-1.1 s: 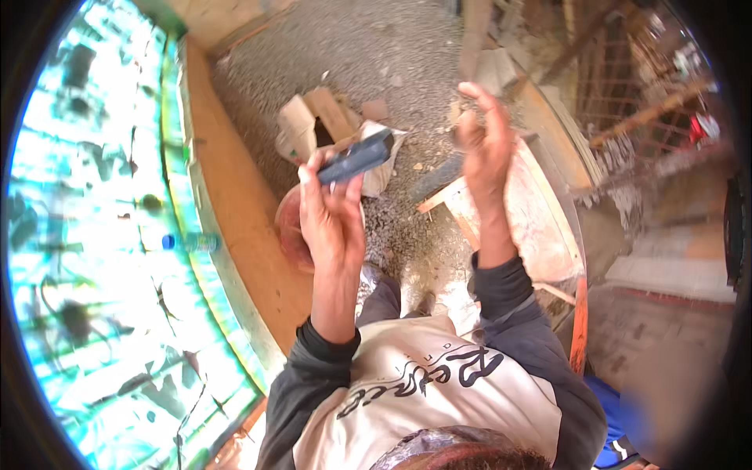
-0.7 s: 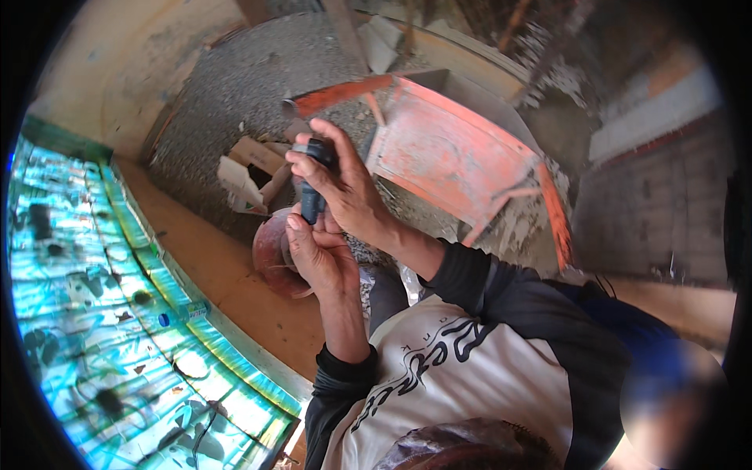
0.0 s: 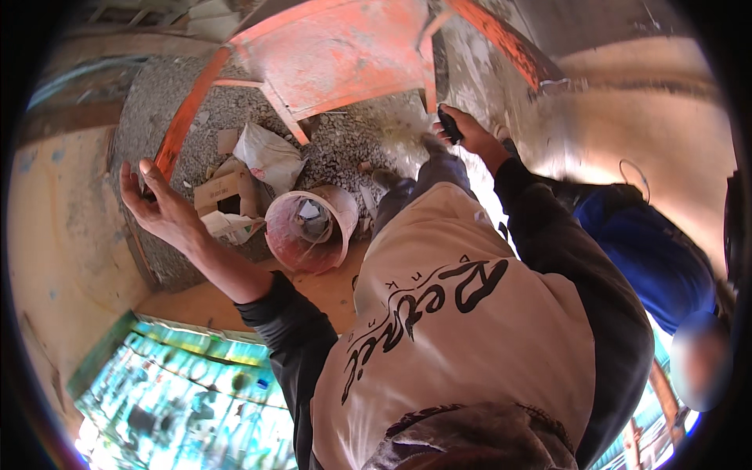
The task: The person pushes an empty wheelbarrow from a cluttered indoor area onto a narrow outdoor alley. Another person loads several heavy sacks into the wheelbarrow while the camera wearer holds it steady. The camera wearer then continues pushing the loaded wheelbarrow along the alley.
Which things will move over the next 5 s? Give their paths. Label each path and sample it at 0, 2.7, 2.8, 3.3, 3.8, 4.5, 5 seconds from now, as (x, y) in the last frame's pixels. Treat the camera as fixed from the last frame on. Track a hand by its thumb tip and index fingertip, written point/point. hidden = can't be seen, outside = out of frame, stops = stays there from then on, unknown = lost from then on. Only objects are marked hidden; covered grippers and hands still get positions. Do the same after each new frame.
orange wheelbarrow: (335, 41) (338, 26) (328, 36) (332, 32) (327, 44) stops
left hand: (141, 166)/(129, 168) (138, 151)/(144, 159) (140, 175)/(146, 181) (137, 168)/(141, 173) (141, 192)/(143, 196) (135, 168)/(139, 173) (136, 167)/(136, 169)

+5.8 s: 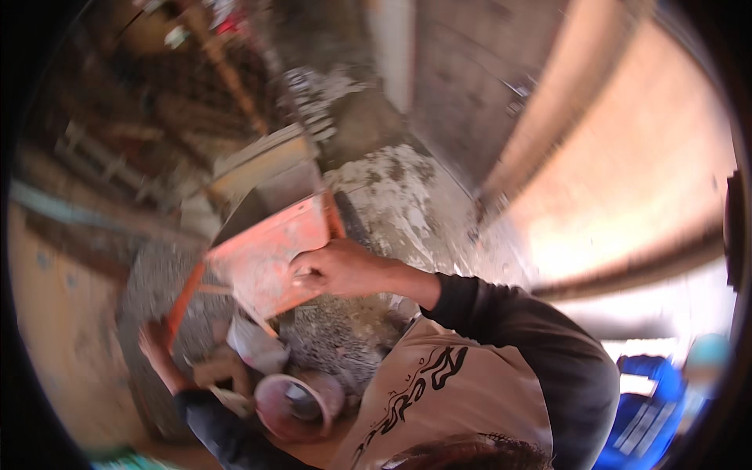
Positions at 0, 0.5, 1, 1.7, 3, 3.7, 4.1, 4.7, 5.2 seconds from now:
orange wheelbarrow: (270, 247) (274, 265) (282, 261) (281, 263) (284, 267) (283, 262) (267, 269) (259, 285) (259, 300)
left hand: (165, 317)/(155, 325) (167, 303)/(167, 326) (167, 296)/(165, 319) (166, 295)/(164, 314) (160, 295)/(157, 309) (167, 294)/(162, 313) (173, 301)/(170, 319) (177, 294)/(171, 304) (191, 327)/(184, 334)
right hand: (299, 279)/(296, 269) (298, 261)/(296, 252) (314, 239)/(306, 241) (317, 238)/(319, 231) (312, 237)/(306, 234) (328, 234)/(325, 229) (335, 224)/(331, 224) (342, 211)/(337, 210) (364, 246)/(360, 243)

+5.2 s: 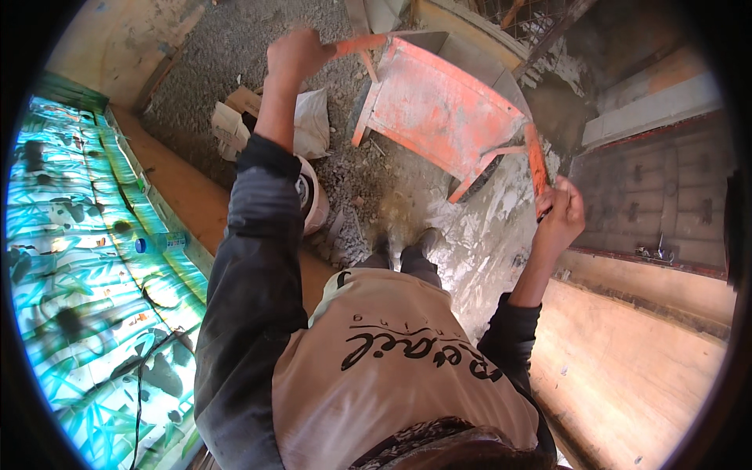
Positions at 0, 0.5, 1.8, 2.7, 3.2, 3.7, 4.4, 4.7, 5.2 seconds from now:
orange wheelbarrow: (444, 103) (445, 106) (443, 137) (446, 114) (443, 124) (439, 144) (440, 147) (435, 145) (440, 197)
left hand: (332, 49)/(312, 47) (334, 129)/(310, 118) (368, 194)/(351, 191) (388, 326)/(395, 334) (373, 329)/(377, 329) (400, 352)/(399, 354) (364, 365)/(362, 358) (352, 332)/(342, 320) (339, 296)/(329, 285)
right hand: (561, 184)/(556, 177) (527, 242)/(538, 223) (531, 204)/(535, 202) (541, 193)/(546, 195) (534, 198)/(536, 201) (511, 210)/(514, 211) (517, 220)/(519, 217) (508, 236)/(510, 227) (510, 267)/(512, 255)

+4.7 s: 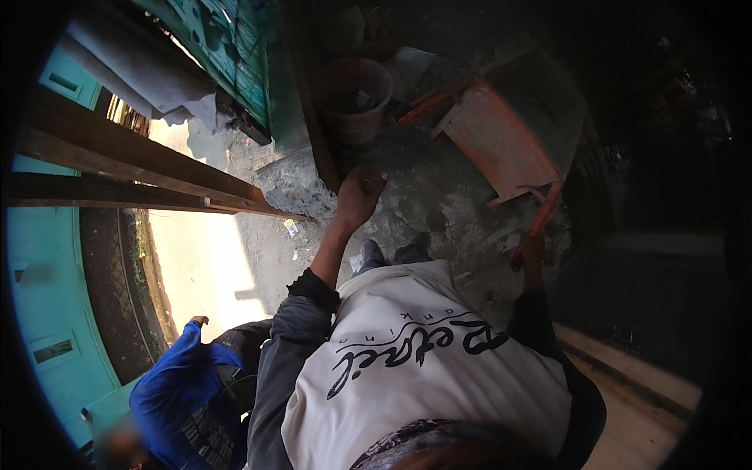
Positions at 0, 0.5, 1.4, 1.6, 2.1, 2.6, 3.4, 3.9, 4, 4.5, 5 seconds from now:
orange wheelbarrow: (511, 127) (510, 139) (504, 165) (503, 175) (506, 174) (518, 194) (491, 222) (465, 223) (458, 223) (442, 259) (369, 316)
left hand: (386, 176)/(378, 168) (392, 147)/(389, 136) (438, 223)/(429, 209) (428, 223)/(418, 210) (404, 223)/(390, 208) (374, 230)/(369, 221) (347, 251)/(338, 240) (348, 298)/(334, 286) (351, 306)/(338, 295) (338, 339)/(327, 325) (297, 332)/(292, 317)
right hand: (525, 232)/(528, 229) (518, 251)/(522, 246) (546, 276)/(553, 269) (532, 280)/(539, 273) (523, 306)/(528, 299) (491, 316)/(502, 311) (464, 348)/(472, 343) (479, 360)/(491, 346) (481, 359)/(496, 343) (479, 376)/(499, 372) (380, 338)/(401, 334)

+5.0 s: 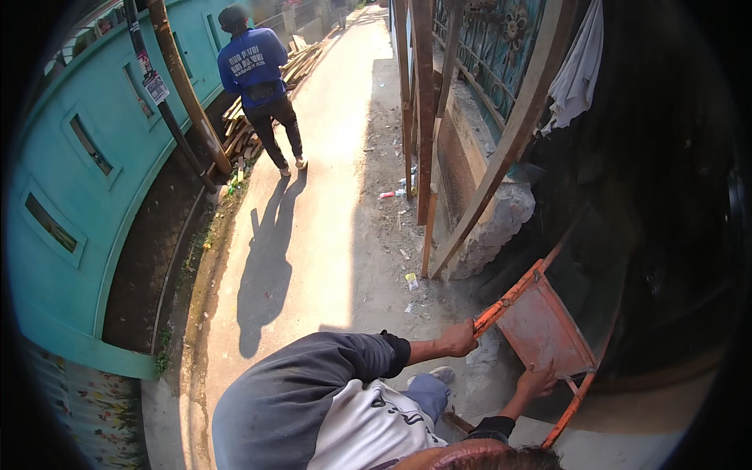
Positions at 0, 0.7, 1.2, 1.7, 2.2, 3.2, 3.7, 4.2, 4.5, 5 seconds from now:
orange wheelbarrow: (564, 315) (561, 323) (569, 318) (561, 316) (556, 321) (596, 314) (608, 308) (605, 292) (597, 303) (587, 308)
left hand: (473, 341)/(467, 327) (492, 326)/(488, 313) (456, 309)/(455, 299) (449, 305)/(446, 294) (441, 306)/(436, 296) (499, 281)/(494, 277) (533, 288)/(527, 286) (545, 312)/(537, 307) (535, 329)/(527, 319) (520, 322)/(512, 312)
right hand: (532, 367)/(553, 361) (499, 406)/(512, 400) (541, 410)/(556, 408) (513, 422)/(518, 427) (488, 435)/(484, 440) (550, 412)/(546, 420) (572, 392)/(571, 402) (578, 402)/(577, 409) (573, 411)/(571, 417) (555, 418)/(557, 420)

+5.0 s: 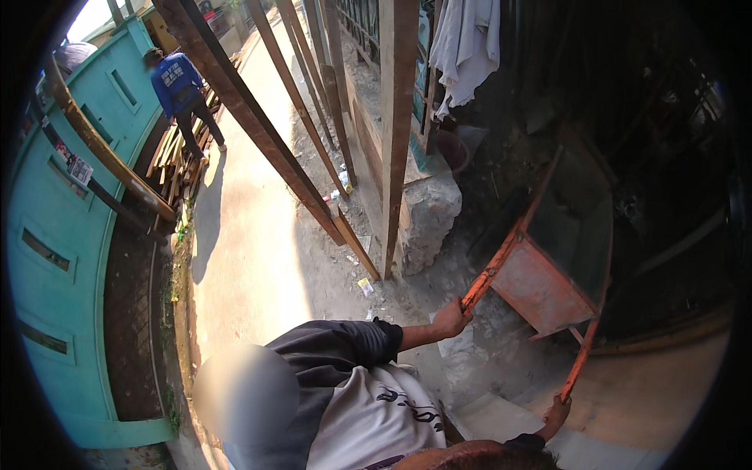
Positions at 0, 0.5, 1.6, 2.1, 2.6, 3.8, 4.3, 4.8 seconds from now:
orange wheelbarrow: (558, 268) (541, 273) (517, 309) (501, 323) (489, 330) (426, 381) (376, 393) (313, 411)
left hand: (471, 315)/(459, 305) (443, 306)/(434, 295) (385, 332)/(378, 322) (366, 338)/(360, 327) (360, 340)/(356, 329) (290, 379)/(292, 363) (255, 378)/(257, 368) (218, 388)/(218, 381)
right hand: (559, 394)/(563, 393) (528, 406)/(534, 406) (480, 444)/(485, 450) (456, 454)/(455, 460) (448, 452)/(445, 459) outside outside outside

